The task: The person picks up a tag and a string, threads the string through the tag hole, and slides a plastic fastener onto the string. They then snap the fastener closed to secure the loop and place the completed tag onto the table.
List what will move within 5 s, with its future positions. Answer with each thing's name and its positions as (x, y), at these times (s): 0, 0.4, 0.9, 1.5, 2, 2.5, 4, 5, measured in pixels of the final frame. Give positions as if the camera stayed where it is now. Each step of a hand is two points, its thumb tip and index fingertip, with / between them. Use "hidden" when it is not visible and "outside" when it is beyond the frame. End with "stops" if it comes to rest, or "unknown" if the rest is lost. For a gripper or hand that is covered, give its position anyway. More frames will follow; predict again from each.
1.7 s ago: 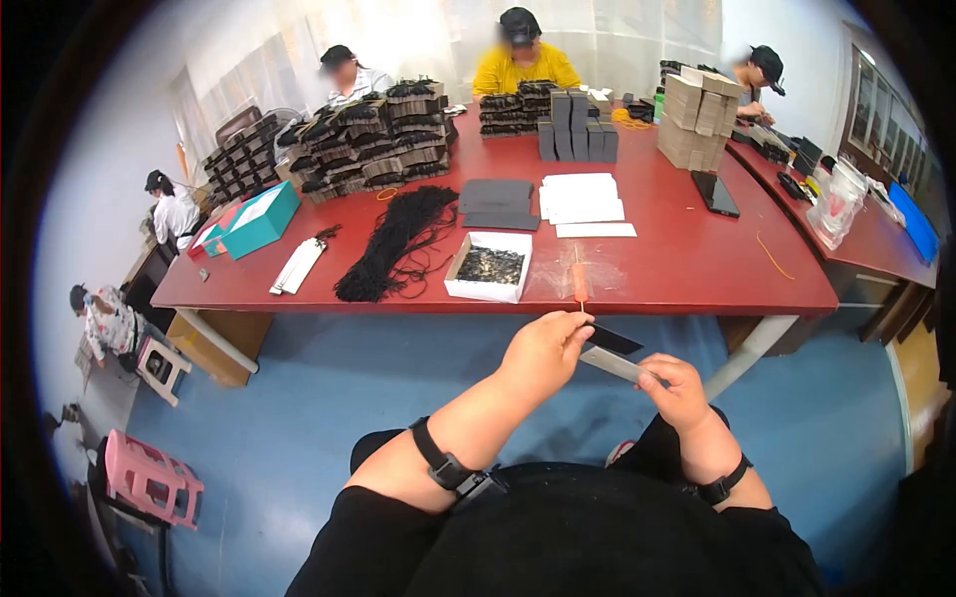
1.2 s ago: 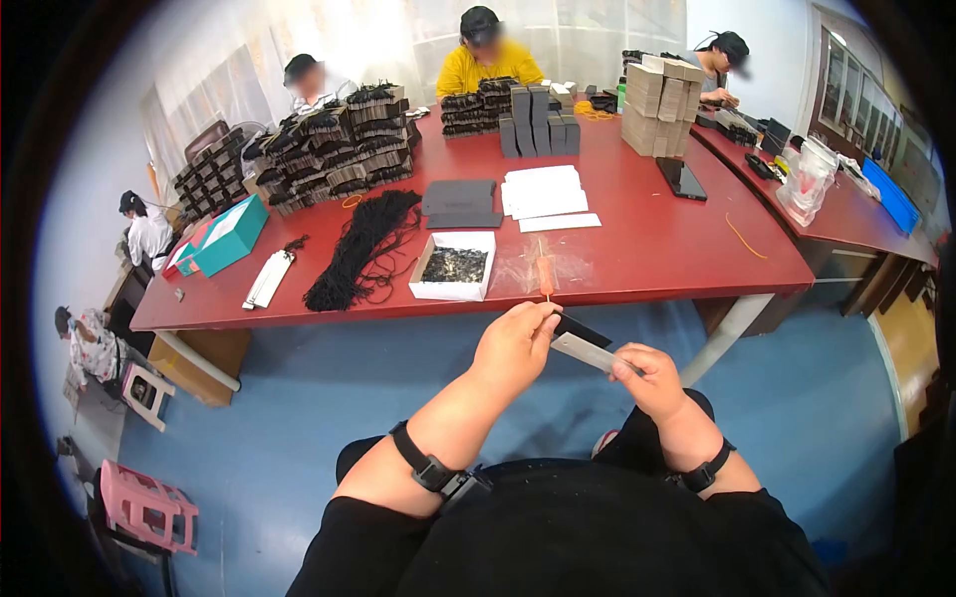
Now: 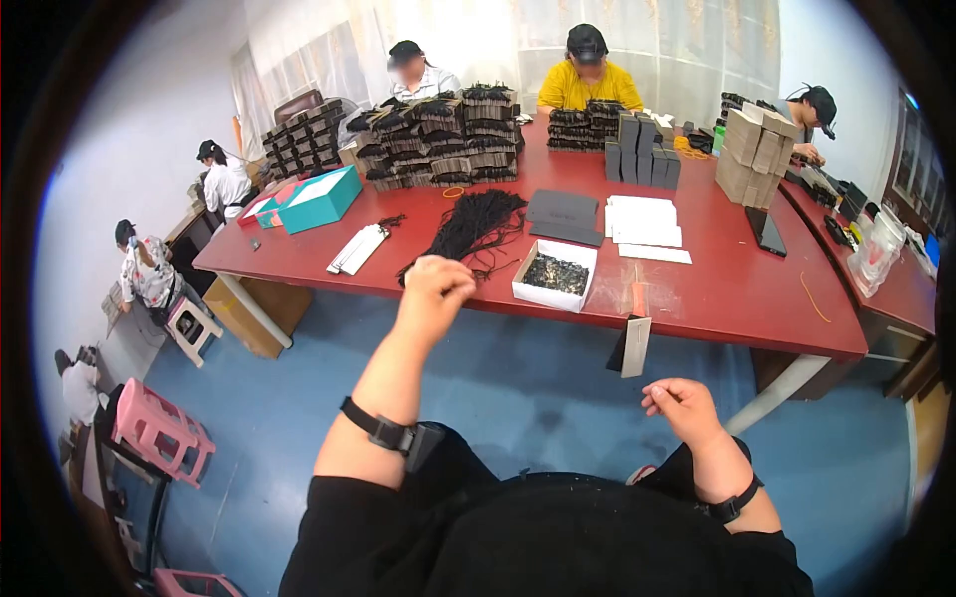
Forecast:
black string: (463, 272) (566, 243) (612, 314) (630, 360) (670, 407) (623, 326) (661, 326) (635, 416)
small fastener: hidden hidden hidden hidden hidden (599, 319) (586, 343) (617, 369)
left hand: (468, 287)/(467, 285) (553, 248)/(552, 246) (563, 313)/(559, 313) (611, 362)/(610, 355) (559, 280)/(553, 273) (594, 314)/(591, 306) (583, 347)/(571, 347) (609, 375)/(607, 371)
right hand: (654, 390)/(646, 395) (635, 293)/(625, 252) (644, 336)/(634, 345) (638, 362)/(633, 363) (668, 342)/(662, 341) (634, 337)/(639, 333) (740, 310)/(738, 308) (629, 370)/(626, 375)

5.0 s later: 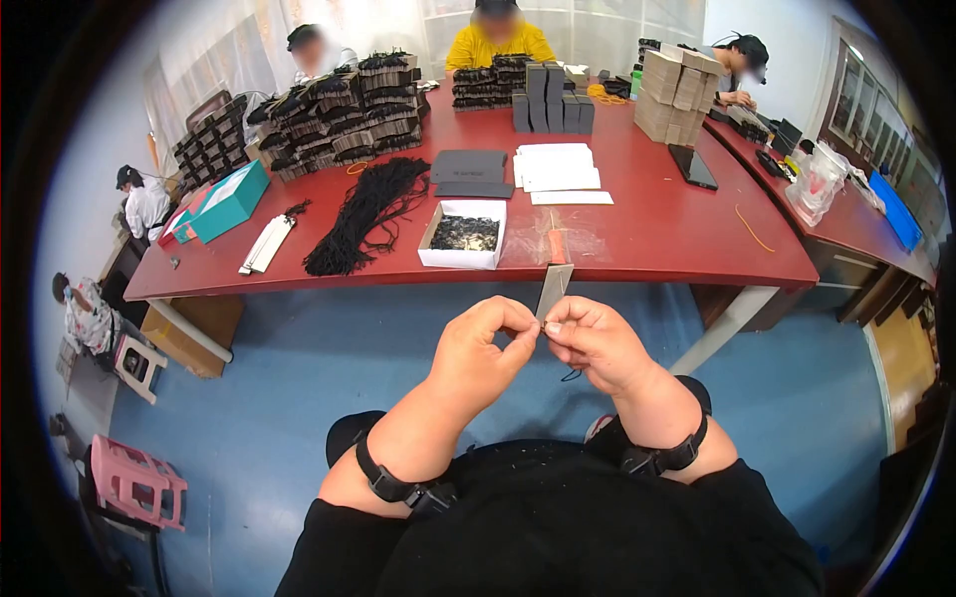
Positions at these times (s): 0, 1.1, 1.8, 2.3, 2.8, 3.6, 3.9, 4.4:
black string: (569, 373) (534, 340) (527, 332) (520, 308) (532, 316) (541, 356) (543, 328) (549, 330)
small fastener: (539, 325) (532, 342) (525, 332) (514, 303) (528, 308) (540, 356) (542, 327) (546, 328)
left hand: (532, 333)/(528, 328) (534, 352)/(526, 351) (524, 345)/(522, 323) (507, 301)/(512, 307) (533, 317)/(527, 313) (536, 359)/(542, 351) (538, 335)/(538, 329) (543, 342)/(537, 329)
right hand: (554, 324)/(551, 330) (541, 340)/(545, 335) (536, 336)/(540, 329) (523, 324)/(525, 312) (542, 300)/(536, 306) (552, 366)/(552, 356) (554, 332)/(554, 327) (555, 325)/(550, 330)

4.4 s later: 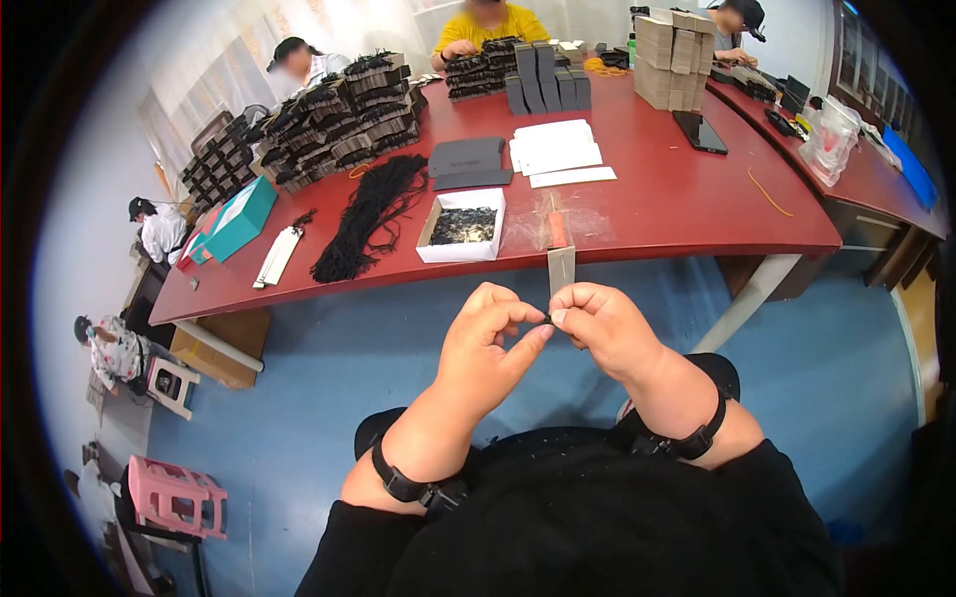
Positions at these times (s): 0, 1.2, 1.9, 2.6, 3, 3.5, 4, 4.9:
white paper tag: (562, 273) (562, 273) (562, 273) (529, 345) (529, 351) (528, 386) (542, 351) (248, 271)
black string: (548, 319) (543, 286) (539, 285) (552, 306) (552, 311) (539, 340) (581, 307) (300, 217)
small fastener: (545, 318) (504, 286) hidden hidden hidden hidden hidden hidden
left hand: (543, 332)/(535, 319) (493, 283)/(501, 283) (477, 286)/(479, 289) (517, 370)/(511, 371) (512, 358)/(508, 361) (517, 333)/(513, 332) (554, 375)/(548, 355) (306, 220)/(291, 205)
right hand: (554, 314)/(550, 319) (573, 277)/(573, 280) (571, 283)/(572, 281) (558, 326)/(547, 307) (578, 278)/(569, 284) (539, 339)/(523, 325) (600, 272)/(596, 264) (588, 199)/(587, 160)

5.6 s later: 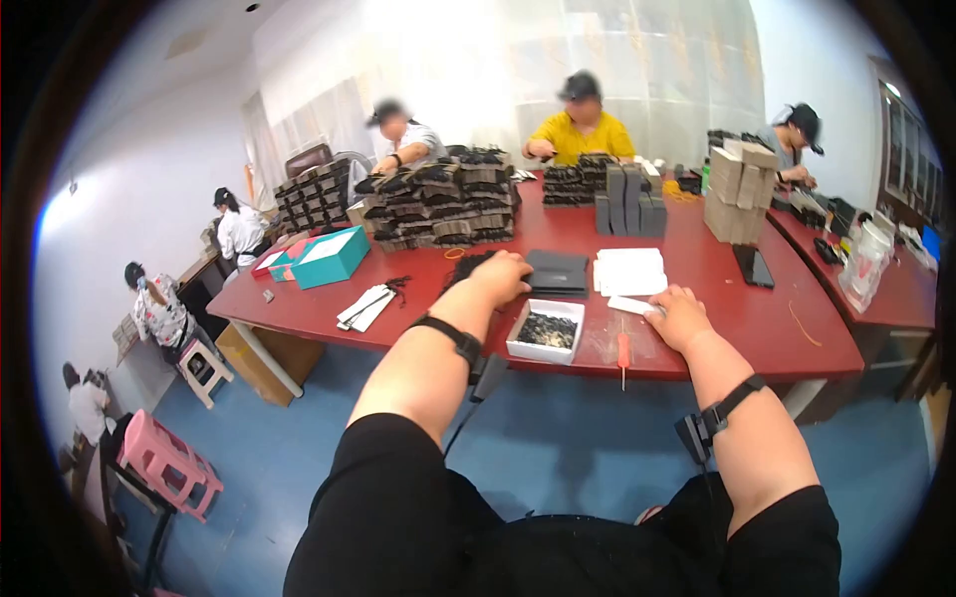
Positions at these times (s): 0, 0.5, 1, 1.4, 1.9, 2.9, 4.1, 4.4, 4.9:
white paper tag: (635, 306) (649, 302) (669, 346) (631, 408) (622, 393) (622, 381) stops
black paper tag: (554, 288) (632, 412) (645, 401) (609, 384) (608, 401) hidden hidden hidden hidden
black string: hidden hidden hidden hidden hidden (438, 249) (445, 229) (498, 243) (646, 293)
left hand: (525, 289)/(529, 271) (606, 399)/(613, 370) (617, 390)/(624, 374) (604, 393)/(603, 377) (546, 422)/(547, 417) (416, 228)/(414, 234) (433, 203)/(431, 198) (435, 190)/(431, 187) (635, 290)/(641, 281)
right hand: (650, 316)/(653, 303) (661, 312)/(664, 299) (680, 357)/(679, 352) (641, 421)/(645, 420) (626, 408)/(630, 417) (688, 319)/(681, 327) (670, 322)/(673, 311) (676, 323)/(672, 317) (651, 304)/(631, 305)

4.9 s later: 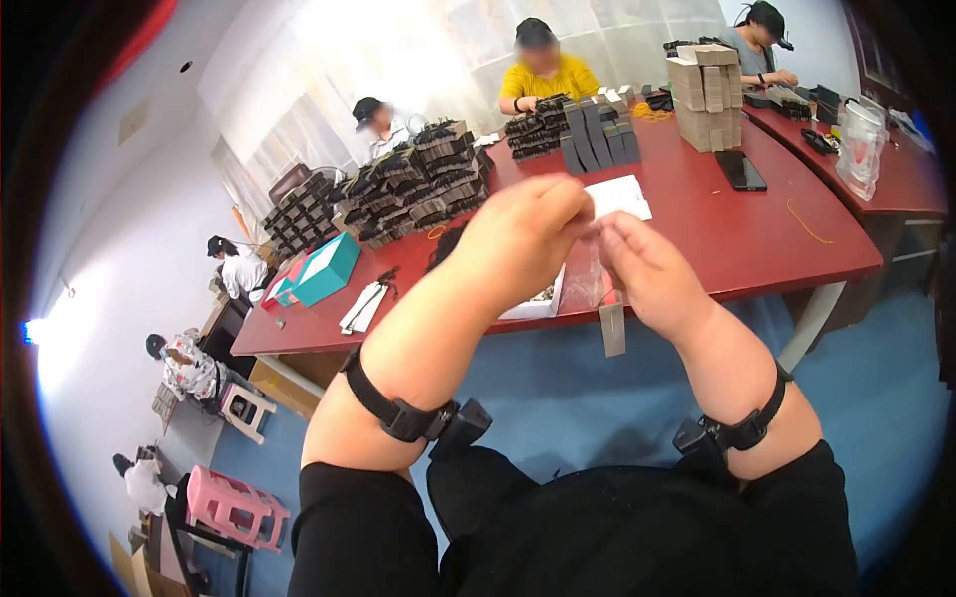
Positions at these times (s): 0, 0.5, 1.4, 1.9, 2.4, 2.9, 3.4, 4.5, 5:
black string: (592, 227) (624, 268) (574, 319) (574, 327) (564, 334) (563, 350) (569, 349) (561, 343) (615, 308)
small fastener: hidden hidden (555, 319) (554, 325) (557, 335) (557, 348) hidden (556, 342) (538, 351)
left hand: (577, 228)/(578, 216) (529, 290)/(525, 281) (552, 326)/(546, 322) (548, 330)/(540, 328) (549, 338)/(543, 335) (551, 348)/(539, 343) unknown
right hand: (602, 237)/(583, 244) (642, 261)/(640, 261) (581, 340)/(583, 335) (577, 341)/(580, 336) (566, 347)/(567, 339) (567, 359)/(569, 356) (574, 355)/(575, 350) (568, 338)/(556, 336) (712, 241)/(703, 245)

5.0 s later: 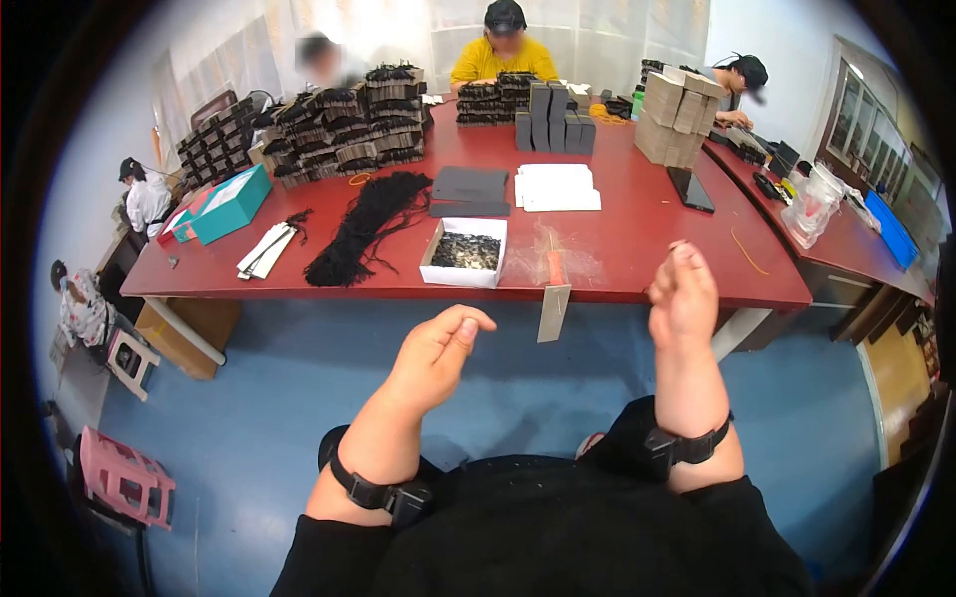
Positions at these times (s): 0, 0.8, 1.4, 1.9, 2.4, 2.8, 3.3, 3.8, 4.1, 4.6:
black string: (575, 290) (569, 296) (554, 349) (557, 351) (543, 328) (534, 330) (534, 311) (542, 360) (540, 344) (547, 337)
small fastener: (481, 324) (495, 318) (534, 332) (528, 336) (525, 325) (523, 316) (520, 303) (541, 360) (537, 344) (543, 336)
left hand: (476, 327)/(486, 334) (493, 326)/(494, 330) (530, 344)/(531, 334) (514, 343)/(512, 337) (542, 366)/(542, 331) (530, 342)/(524, 331) (532, 319)/(523, 316) (530, 363)/(531, 351) (541, 356)/(539, 350) (543, 357)/(535, 347)
right hand: (682, 244)/(672, 246) (656, 268)/(647, 272) (555, 315)/(545, 315) (551, 332)/(544, 330) (551, 336)/(555, 330) (548, 337)/(553, 329) (534, 316)/(518, 312) (547, 366)/(549, 363) (549, 357)/(550, 346) (553, 337)/(551, 334)

